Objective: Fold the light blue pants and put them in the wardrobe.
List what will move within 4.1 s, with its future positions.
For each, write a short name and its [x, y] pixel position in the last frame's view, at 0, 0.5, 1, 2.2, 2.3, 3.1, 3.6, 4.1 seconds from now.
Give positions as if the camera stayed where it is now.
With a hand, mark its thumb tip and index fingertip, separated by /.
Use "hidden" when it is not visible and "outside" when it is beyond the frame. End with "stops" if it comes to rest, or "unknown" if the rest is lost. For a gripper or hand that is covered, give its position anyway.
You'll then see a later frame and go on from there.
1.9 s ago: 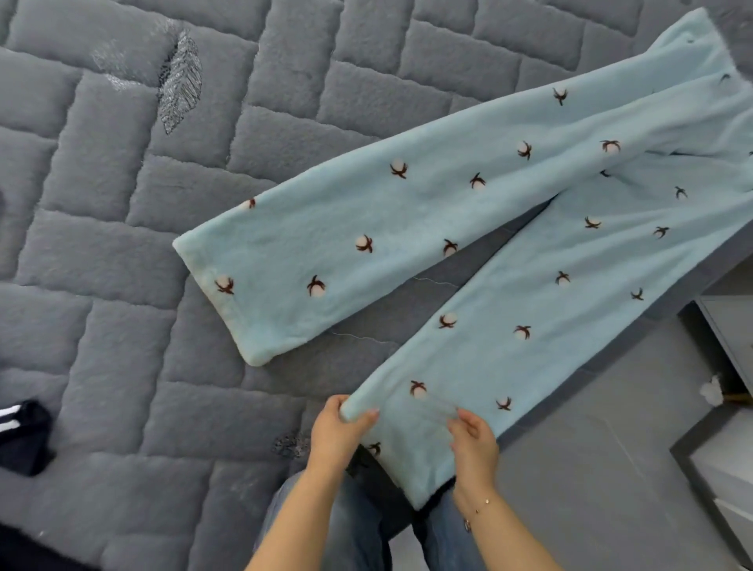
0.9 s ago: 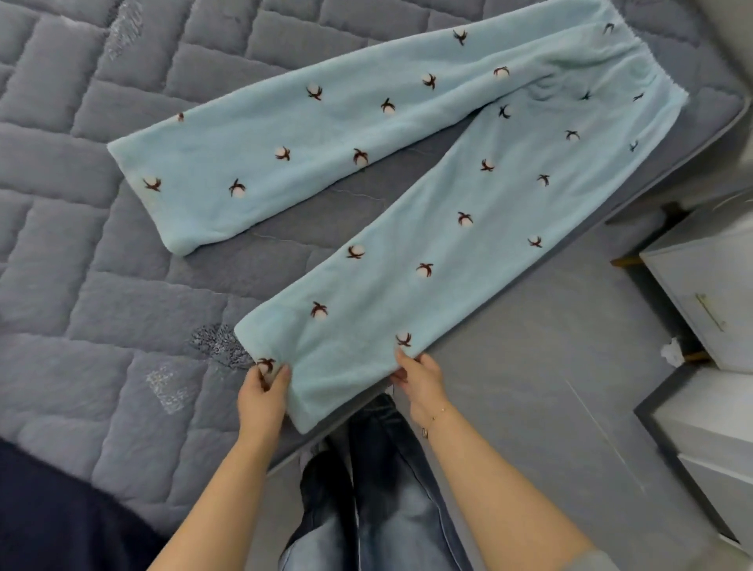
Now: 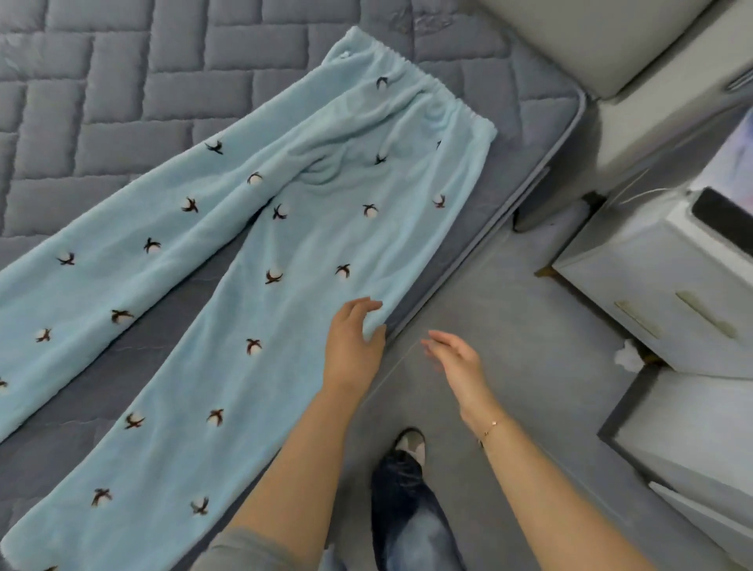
light blue fleece pants: [253, 265] [253, 265] [271, 268] [313, 272] [311, 272] [310, 246] [291, 251] [286, 236]
left hand: [377, 326]/[378, 305] [446, 221]/[426, 192] [463, 209]/[466, 203] [233, 82]/[214, 79] [210, 69]/[203, 66] [286, 123]/[284, 137] [293, 162]/[248, 182] [448, 175]/[403, 143]
right hand: [422, 338]/[422, 333] [478, 152]/[471, 158] [490, 123]/[489, 126] [332, 19]/[328, 21] [332, 18]/[328, 20] [371, 108]/[359, 90] [435, 117]/[446, 111] [467, 121]/[473, 108]

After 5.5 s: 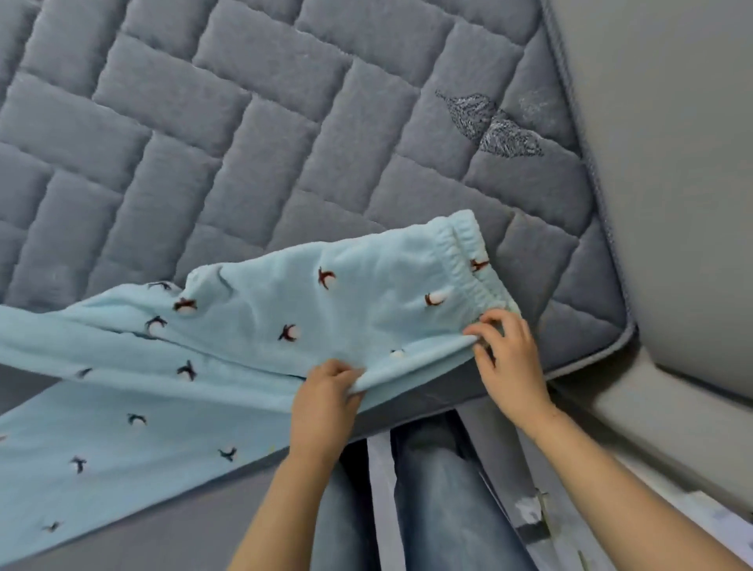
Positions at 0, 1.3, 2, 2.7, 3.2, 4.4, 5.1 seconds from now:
light blue fleece pants: [224, 365] [197, 364] [161, 408] [63, 470] [26, 495] [141, 419] [160, 414]
left hand: [363, 382]/[367, 366] [15, 285]/outside outside outside outside outside [335, 407]/[346, 366]
right hand: [479, 346]/[470, 332] [146, 386]/[155, 386] [158, 480]/[159, 470] [73, 498]/[94, 478] [62, 524]/[57, 532] [146, 490]/[153, 479] [465, 342]/[454, 345]

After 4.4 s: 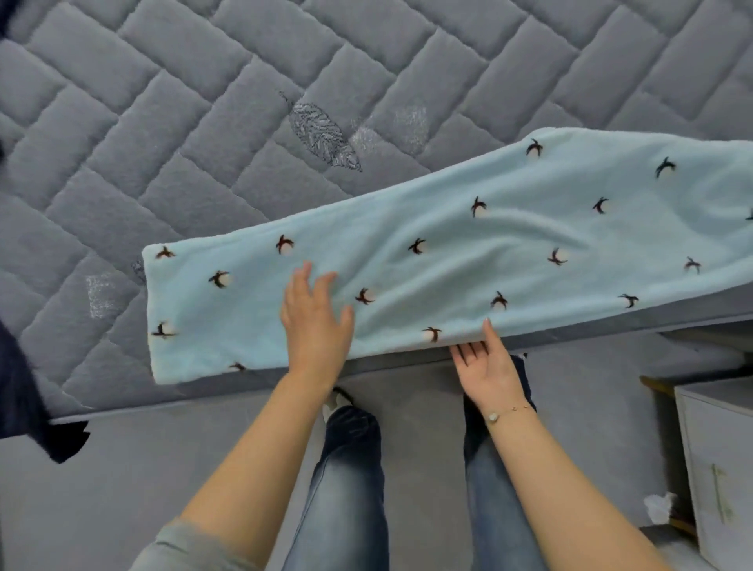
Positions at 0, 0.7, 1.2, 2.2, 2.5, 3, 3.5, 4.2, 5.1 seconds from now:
light blue fleece pants: [482, 253] [529, 240] [542, 236] [535, 235] [529, 237] [580, 240] [564, 234] [484, 244] [319, 286]
left hand: [339, 305]/[318, 269] [654, 283]/[668, 248] [578, 153]/[560, 162] [598, 115]/[588, 122] [567, 120]/[562, 109] [640, 177]/[632, 161] [555, 185]/[561, 189] [504, 207]/[464, 183] [182, 308]/[135, 283]
right hand: [472, 322]/[462, 320] outside [680, 277]/[692, 279] [673, 270]/[674, 273] [672, 271]/[675, 275] outside [737, 207]/[748, 145] [603, 201]/[592, 159] [356, 237]/[344, 210]

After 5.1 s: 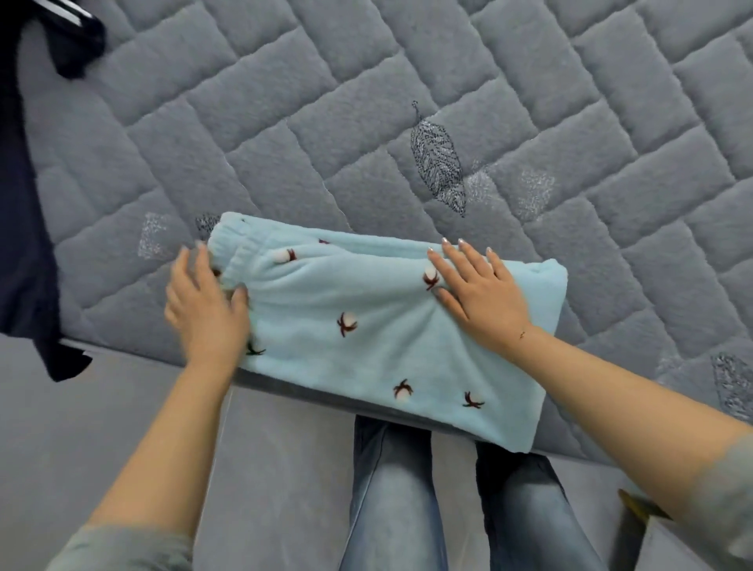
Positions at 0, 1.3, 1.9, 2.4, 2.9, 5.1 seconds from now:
light blue fleece pants: [382, 324] [416, 337] [279, 298] [242, 290] [252, 299] hidden
left hand: [238, 292]/[201, 250] [349, 350]/[402, 334] [216, 307]/[212, 310] [188, 324]/[200, 338] [228, 337]/[256, 327] unknown
right hand: [438, 288]/[434, 253] [540, 322]/[501, 315] [276, 269]/[273, 233] [252, 262]/[235, 227] [251, 232]/[270, 255] unknown

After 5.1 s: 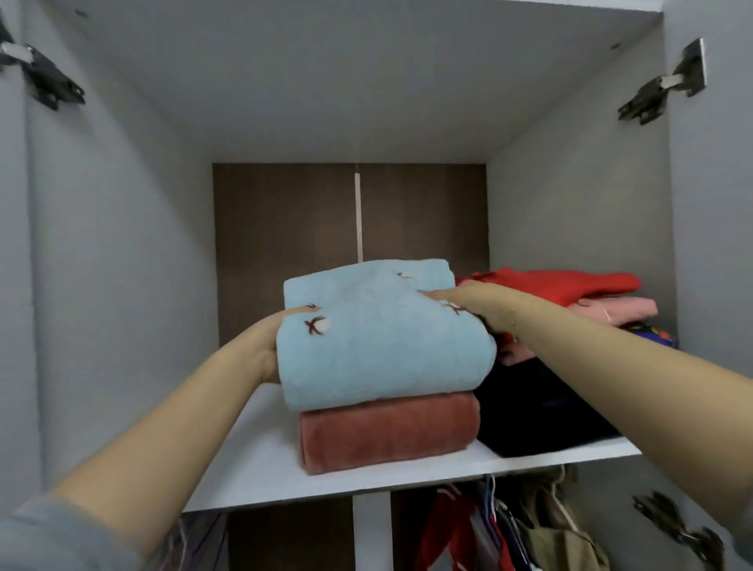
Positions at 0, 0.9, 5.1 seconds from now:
light blue fleece pants: [382, 336] [390, 361] [378, 423]
folded dusty-pink fleece garment: [388, 430] [388, 430] [371, 344]
left hand: [333, 322]/[335, 340] [372, 336]/[356, 322] [330, 324]/[290, 293]
right hand: [411, 295]/[428, 313] [380, 325]/[400, 329] [378, 316]/[395, 321]

